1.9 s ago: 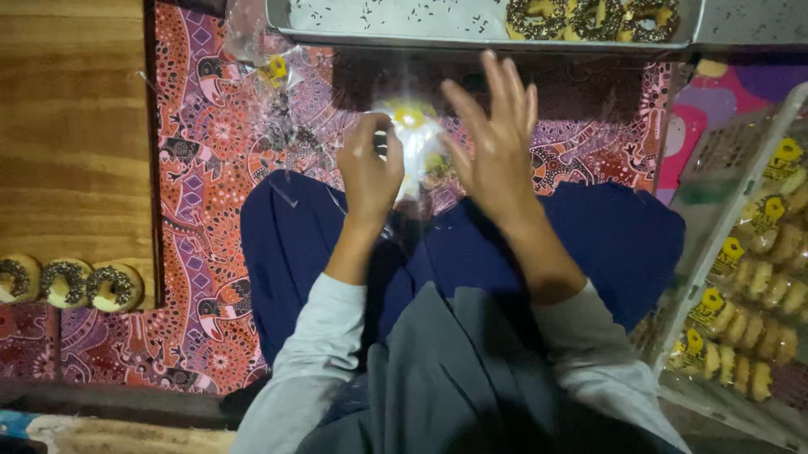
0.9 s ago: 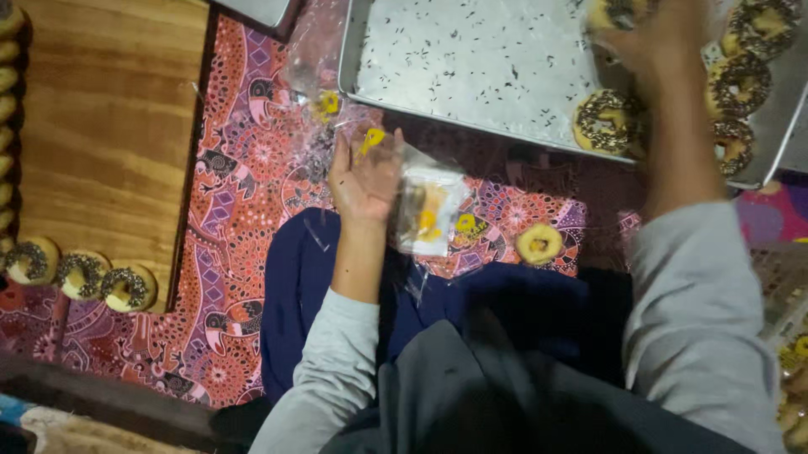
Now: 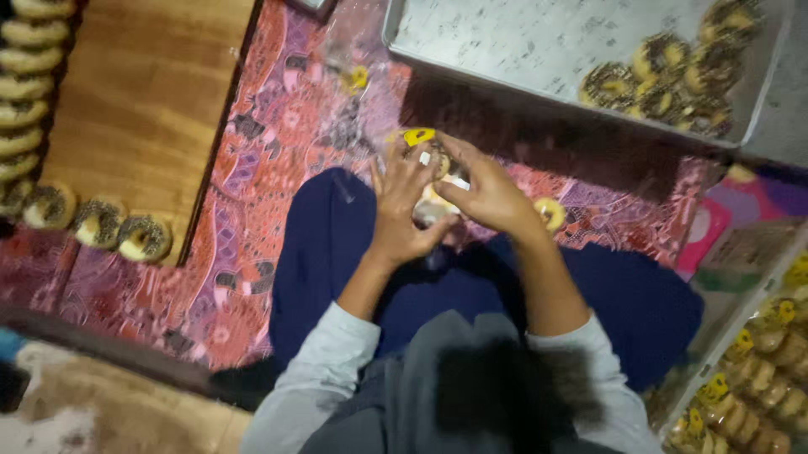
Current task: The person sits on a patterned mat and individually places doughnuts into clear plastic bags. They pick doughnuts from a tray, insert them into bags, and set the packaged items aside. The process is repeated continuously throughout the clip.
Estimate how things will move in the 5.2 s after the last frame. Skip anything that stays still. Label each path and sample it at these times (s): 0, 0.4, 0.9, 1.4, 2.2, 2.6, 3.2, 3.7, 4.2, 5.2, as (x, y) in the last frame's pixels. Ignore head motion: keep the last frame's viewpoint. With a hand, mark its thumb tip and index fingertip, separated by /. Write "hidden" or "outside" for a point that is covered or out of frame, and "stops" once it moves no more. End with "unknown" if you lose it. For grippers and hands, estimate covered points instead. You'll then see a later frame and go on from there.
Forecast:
chocolate sprinkle doughnut: (431, 164) (347, 264) (353, 259) (374, 265) (550, 214) (549, 222) stops
chocolate sprinkle doughnut: hidden hidden hidden hidden hidden hidden hidden (644, 94) (473, 147) (365, 251)
clear bag with yellow logo: (424, 151) (350, 247) (355, 249) (373, 261) (549, 214) (548, 224) stops
clear bag with yellow logo: hidden hidden hidden hidden hidden (449, 176) (470, 139) (433, 141) (454, 136) (364, 248)
left hand: (446, 204)/(422, 162) (335, 230)/(345, 226) (337, 229)/(342, 220) (335, 235)/(349, 235) (443, 176)/(444, 158) (456, 186)/(456, 178) (465, 179)/(435, 136) (405, 118)/(427, 119) (408, 120)/(432, 103) (356, 233)/(358, 222)
right hand: (432, 180)/(440, 135) (362, 237)/(365, 233) (398, 204)/(392, 183) (386, 224)/(368, 223) (557, 195)/(556, 187) (468, 174)/(483, 152) (471, 187)/(473, 155) (631, 96)/(658, 89) (463, 177)/(486, 137) (361, 237)/(353, 220)

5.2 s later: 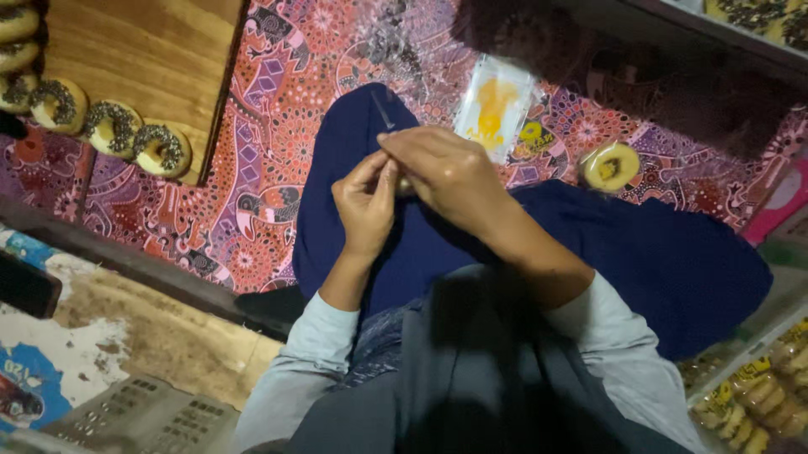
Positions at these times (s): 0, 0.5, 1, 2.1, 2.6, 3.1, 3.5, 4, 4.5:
chocolate sprinkle doughnut: (404, 184) (407, 179) (388, 161) (565, 130) hidden hidden hidden hidden hidden
clear bag with yellow logo: (403, 180) (405, 170) (388, 161) (565, 130) hidden hidden hidden hidden hidden
clear bag with yellow logo: hidden hidden hidden hidden hidden (481, 110) (500, 85) (560, 67) (514, 54)
left hand: (393, 162)/(396, 150) (372, 167)/(337, 147) (358, 171)/(361, 186) (559, 141)/(567, 118) (608, 186)/(619, 158) (479, 95)/(480, 96) (496, 85)/(492, 36) (540, 108)/(531, 64) (477, 15)/(511, 15)
right hand: (403, 168)/(396, 147) (420, 184)/(414, 157) (417, 163)/(425, 171) (665, 179)/(658, 163) outside (739, 156)/(785, 137) (520, 97)/(517, 85) (547, 125)/(563, 92) outside

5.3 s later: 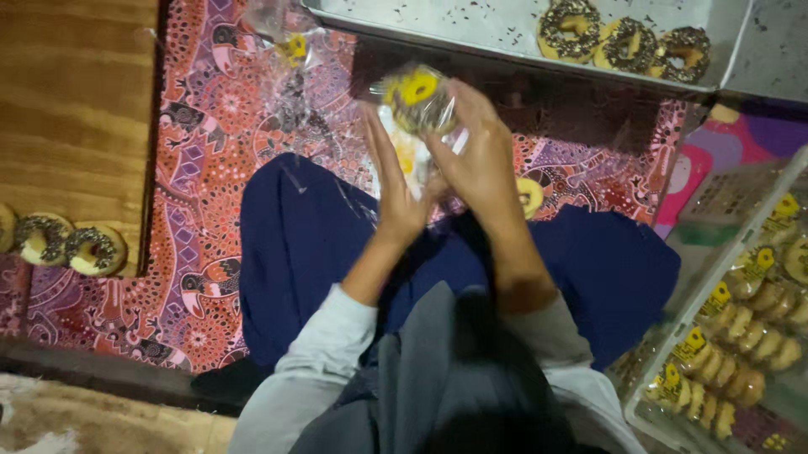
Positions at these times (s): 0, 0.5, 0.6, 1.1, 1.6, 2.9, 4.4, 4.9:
chocolate sprinkle doughnut: (419, 103) (293, 261) (294, 263) (289, 242) (297, 242) (358, 200) hidden (509, 152)
chocolate sprinkle doughnut: (569, 30) (569, 30) (569, 30) (569, 30) (569, 30) (569, 30) (569, 30) (528, 30)
clear bag with yellow logo: (417, 96) (293, 249) (294, 251) (287, 231) (296, 233) (358, 200) hidden (509, 152)
clear bag with yellow logo: hidden hidden hidden hidden hidden hidden (397, 119) (358, 107)
left hand: (439, 162)/(402, 113) (282, 220)/(291, 215) (286, 218)/(292, 211) (274, 221)/(276, 208) (282, 221)/(287, 208) (345, 209)/(340, 216) (380, 97)/(375, 86) (320, 83)/(348, 80)
right hand: (426, 134)/(440, 83) (306, 239)/(314, 236) (306, 239)/(305, 229) (356, 197)/(348, 182) (362, 159)/(357, 148) (382, 184)/(392, 171) (494, 103)/(497, 94) (516, 85)/(538, 20)

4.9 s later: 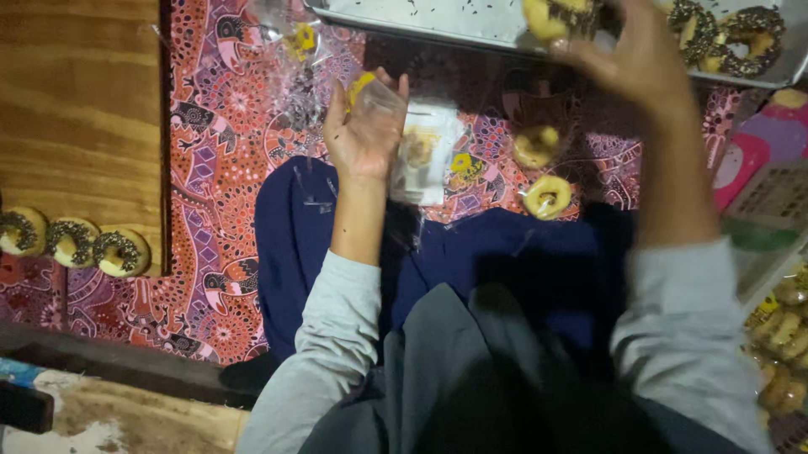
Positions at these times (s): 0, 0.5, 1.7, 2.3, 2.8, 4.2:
chocolate sprinkle doughnut: (559, 18) (421, 128) (319, 268) (335, 250) (300, 243) (536, 151)
clear bag with yellow logo: (371, 103) (404, 114) (308, 273) (330, 251) (297, 244) (533, 153)
left hand: (330, 80)/(360, 76) (382, 99)/(412, 66) (308, 223)/(316, 214) (286, 235)/(297, 215) (276, 247)/(284, 248) (416, 141)/(378, 114)
right hand: (543, 82)/(571, 5) (420, 139)/(437, 92) (320, 242)/(306, 228) (353, 223)/(338, 212) (322, 220)/(331, 217) (543, 145)/(554, 132)

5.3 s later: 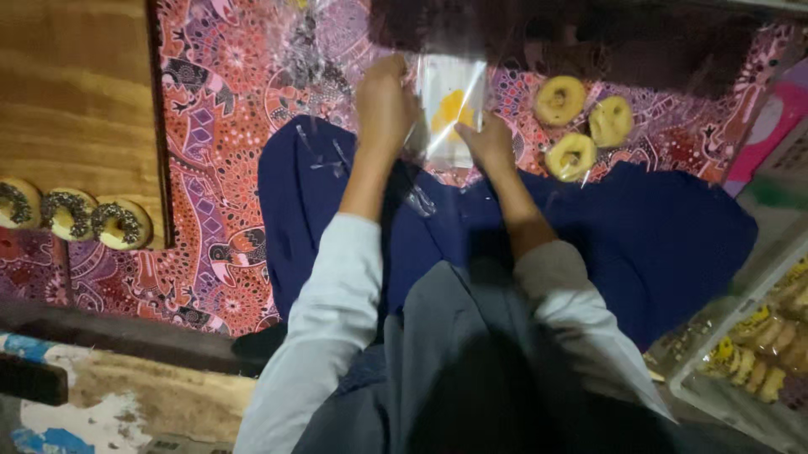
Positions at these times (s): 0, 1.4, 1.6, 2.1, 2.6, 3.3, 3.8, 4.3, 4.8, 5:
chocolate sprinkle doughnut: hidden hidden hidden (465, 56) (386, 100) (408, 94) (341, 214) (332, 250) (352, 222) (347, 231)
clear bag with yellow logo: hidden (426, 73) (375, 56) (359, 44) (343, 64) (373, 70) (340, 212) (330, 248) (350, 220) (346, 227)
left hand: (406, 80)/(404, 58) (395, 50)/(384, 41) (325, 32)/(344, 31) (311, 28)/(340, 6) (303, 45)/outside (367, 68)/(374, 15) (337, 197)/(339, 184) (324, 196)/(327, 184) (300, 221)/(285, 202) (309, 197)/(323, 191)
right hand: (445, 115)/(461, 101) (551, 34)/(546, 17) outside (472, 92)/(484, 31) (403, 130)/(415, 75) (405, 104)/(425, 44) (376, 188)/(380, 167) (328, 213)/(307, 195) (362, 213)/(349, 185) (363, 182)/(344, 181)

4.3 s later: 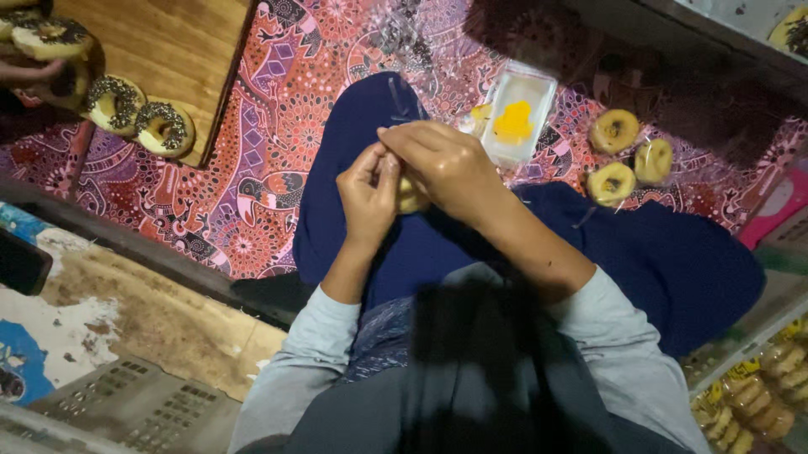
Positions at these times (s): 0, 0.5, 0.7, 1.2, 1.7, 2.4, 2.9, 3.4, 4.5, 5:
chocolate sprinkle doughnut: (410, 192) (417, 182) (411, 189) (404, 164) (623, 193) (634, 198) stops
chocolate sprinkle doughnut: hidden hidden hidden hidden hidden hidden hidden hidden (535, 66) (410, 189)
clear bag with yellow logo: (409, 189) (416, 180) (411, 184) (405, 162) (623, 193) (634, 198) stops
clear bag with yellow logo: hidden hidden hidden hidden hidden (519, 111) (557, 91) (496, 77) (538, 47) (412, 167)
left hand: (392, 154)/(397, 144) (377, 162)/(365, 143) (373, 153)/(386, 153) (382, 181)/(379, 186) (508, 101)/(516, 86) (508, 84)/(508, 61) (535, 109)/(522, 67) (464, 35)/(482, 40) (539, 127)/(510, 58) (396, 144)/(410, 141)
right hand: (405, 162)/(396, 137) (417, 183)/(410, 156) (430, 153)/(408, 149) (437, 172)/(433, 176) (639, 155)/(646, 152) (545, 95)/(546, 85) (535, 131)/(549, 98) unknown

